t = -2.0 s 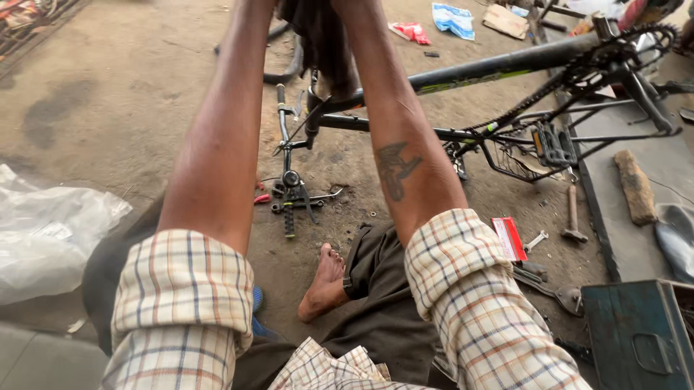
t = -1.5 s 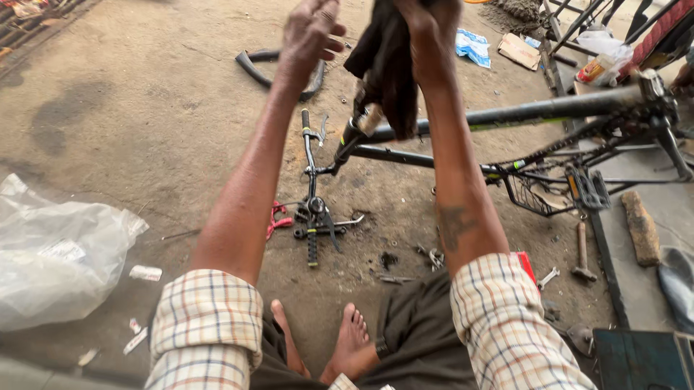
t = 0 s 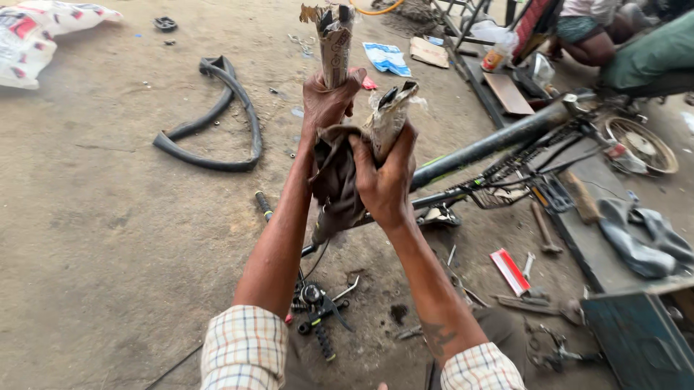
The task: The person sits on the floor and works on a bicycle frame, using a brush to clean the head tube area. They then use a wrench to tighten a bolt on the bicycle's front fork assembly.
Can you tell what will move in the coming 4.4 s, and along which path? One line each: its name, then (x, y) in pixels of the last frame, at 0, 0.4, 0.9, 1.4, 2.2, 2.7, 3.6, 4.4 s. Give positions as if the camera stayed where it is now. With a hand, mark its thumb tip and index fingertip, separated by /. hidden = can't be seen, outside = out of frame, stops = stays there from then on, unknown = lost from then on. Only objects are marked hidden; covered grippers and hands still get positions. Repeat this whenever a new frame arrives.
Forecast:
dark brown cloth rag: (338, 179) (353, 213) (410, 265) outside (199, 328) (274, 166) (261, 208) (301, 199)
left hand: (369, 64)/(365, 75) (365, 102)/(359, 115) (339, 179)/(315, 154) (121, 383)/(143, 362) (328, 44)/(372, 25) (321, 64)/(336, 50) (301, 119)/(345, 117) (341, 61)/(348, 86)
right hand: (360, 139)/(393, 119) (369, 183)/(399, 151) (392, 225)/(383, 173) (481, 316)/(456, 300) (382, 205)/(429, 212) (336, 66)/(415, 100) (353, 164)/(377, 181) (373, 164)/(376, 187)

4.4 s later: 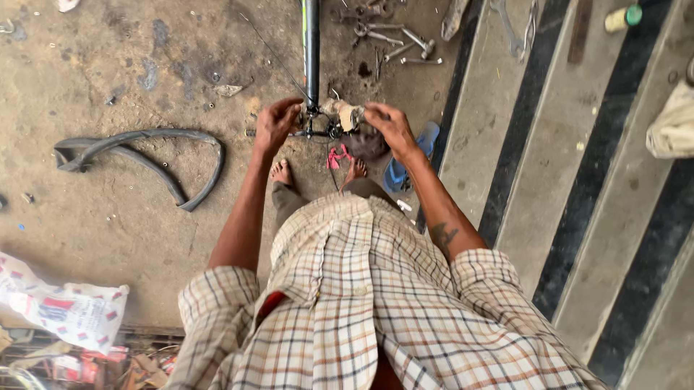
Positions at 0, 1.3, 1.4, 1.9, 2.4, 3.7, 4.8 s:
dark brown cloth rag: (367, 143) (359, 151) (359, 149) (355, 166) (358, 151) (321, 264) hidden
left hand: (301, 101)/(301, 94) (307, 96)/(307, 95) (308, 96)/(307, 92) (308, 112)/(308, 101) (327, 118)/(327, 96) (314, 122)/(312, 95) (304, 103)/(304, 99)
right hand: (365, 113)/(362, 106) (358, 105)/(360, 103) (358, 104)/(359, 101) (355, 128)/(364, 113) (352, 116)/(364, 87) (322, 255)/(329, 249) (340, 286)/(343, 282)

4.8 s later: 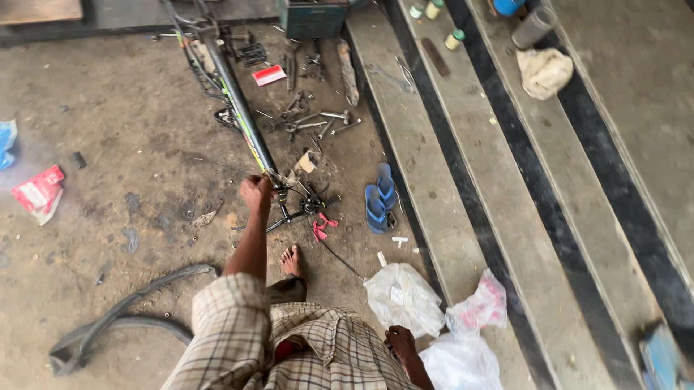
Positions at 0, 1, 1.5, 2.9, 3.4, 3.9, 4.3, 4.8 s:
dark brown cloth rag: hidden (349, 215) (345, 214) (413, 220) (429, 233) stops
left hand: (267, 170)/(266, 169) (268, 155)/(269, 156) (267, 173)/(262, 163) (415, 165)/(417, 162) (375, 160)/(370, 161) (401, 177)/(395, 180) (399, 226)/(397, 230) (380, 164)/(368, 156)
right hand: (379, 323)/(380, 321) (331, 183)/(332, 164) (322, 175)/(318, 171) (455, 175)/(459, 163) (478, 155)/(476, 154) (453, 151)/(447, 151) (469, 195)/(465, 196) (430, 120)/(426, 119)

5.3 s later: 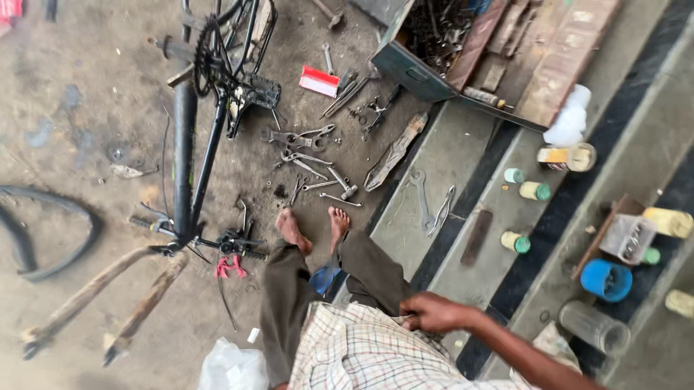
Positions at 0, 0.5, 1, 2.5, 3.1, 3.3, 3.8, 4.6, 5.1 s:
bicycle brake caliper: (371, 114) (371, 114) (375, 114) (258, 252) (271, 245) (273, 240) (277, 221) (270, 236) (274, 203)
left hand: (289, 351)/(291, 343) (284, 251)/(286, 247) (268, 231)/(268, 227) (257, 247)/(233, 238) (281, 245)/(252, 233) (282, 242)/(255, 228) (294, 221)/(266, 210) (262, 231)/(244, 220) (267, 258)/(264, 249)
right hand: (403, 321)/(404, 314) (360, 167)/(361, 164) (364, 132)/(363, 122) (268, 232)/(246, 228) (280, 229)/(260, 216) (281, 223)/(262, 215) (264, 192)/(272, 199) (271, 213)/(256, 209) (273, 195)/(265, 188)

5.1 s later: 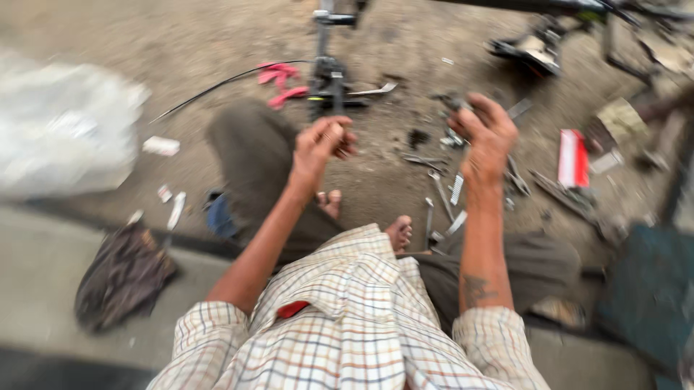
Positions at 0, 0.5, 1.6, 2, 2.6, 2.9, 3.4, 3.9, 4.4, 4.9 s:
bicycle brake caliper: (453, 117) (443, 164) (381, 152) (379, 110) (401, 117) (389, 105) (428, 100) (446, 109) (535, 96) (505, 92)
small flat steel wrench: hidden hidden hidden outside outside outside outside (483, 325) (583, 138) (541, 122)
left hand: (341, 128)/(350, 121) (169, 217)/(173, 208) (388, 119)/(393, 140) (393, 89)/(397, 95) (412, 97)/(418, 89) (398, 74)/(402, 77) (419, 91)/(436, 65) (456, 93)/(467, 69) (548, 47)/(577, 46) (512, 53)/(535, 50)
right hand: (465, 112)/(472, 96) (456, 148)/(456, 139) (454, 206)/(456, 192) (481, 383)/(488, 382) (403, 379)/(407, 389) (389, 370)/outside (418, 378)/(419, 386) (455, 351)/(455, 347) (542, 157)/(546, 148) (507, 137)/(499, 130)

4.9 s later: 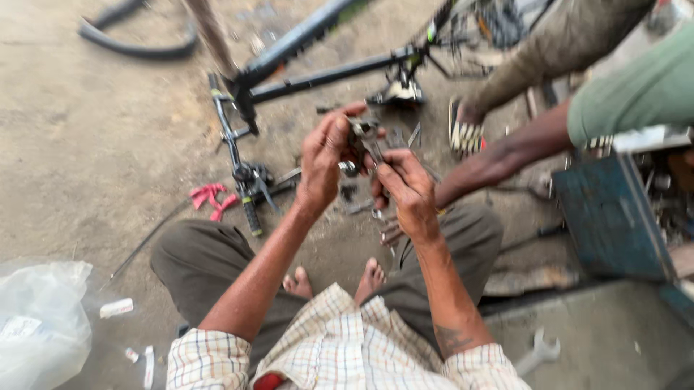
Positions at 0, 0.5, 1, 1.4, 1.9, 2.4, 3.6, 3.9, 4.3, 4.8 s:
bicycle brake caliper: (356, 141) (297, 202) (334, 197) (340, 194) (346, 194) (365, 217) (329, 182) (336, 179) (335, 169) (303, 166)
small flat steel wrench: (372, 152) (321, 205) (346, 197) (346, 196) (350, 200) (365, 208) (364, 175) (368, 173) (371, 175) (317, 219)
left hand: (339, 118)/(360, 108) (279, 182)/(302, 180) (318, 181)/(330, 164) (325, 173)/(344, 168) (338, 178)/(351, 188) (352, 194)/(363, 206) (274, 168)/(303, 196) (282, 157)/(313, 179) (275, 136)/(309, 131) (238, 160)/(260, 121)
right hand: (382, 167)/(376, 164) (318, 223)/(314, 213) (350, 212)/(344, 197) (362, 205)/(358, 191) (365, 212)/(355, 197) (380, 229)/(368, 216) (362, 189)/(362, 172) (361, 188)/(361, 179) (369, 183)/(376, 181) (330, 209)/(330, 198)

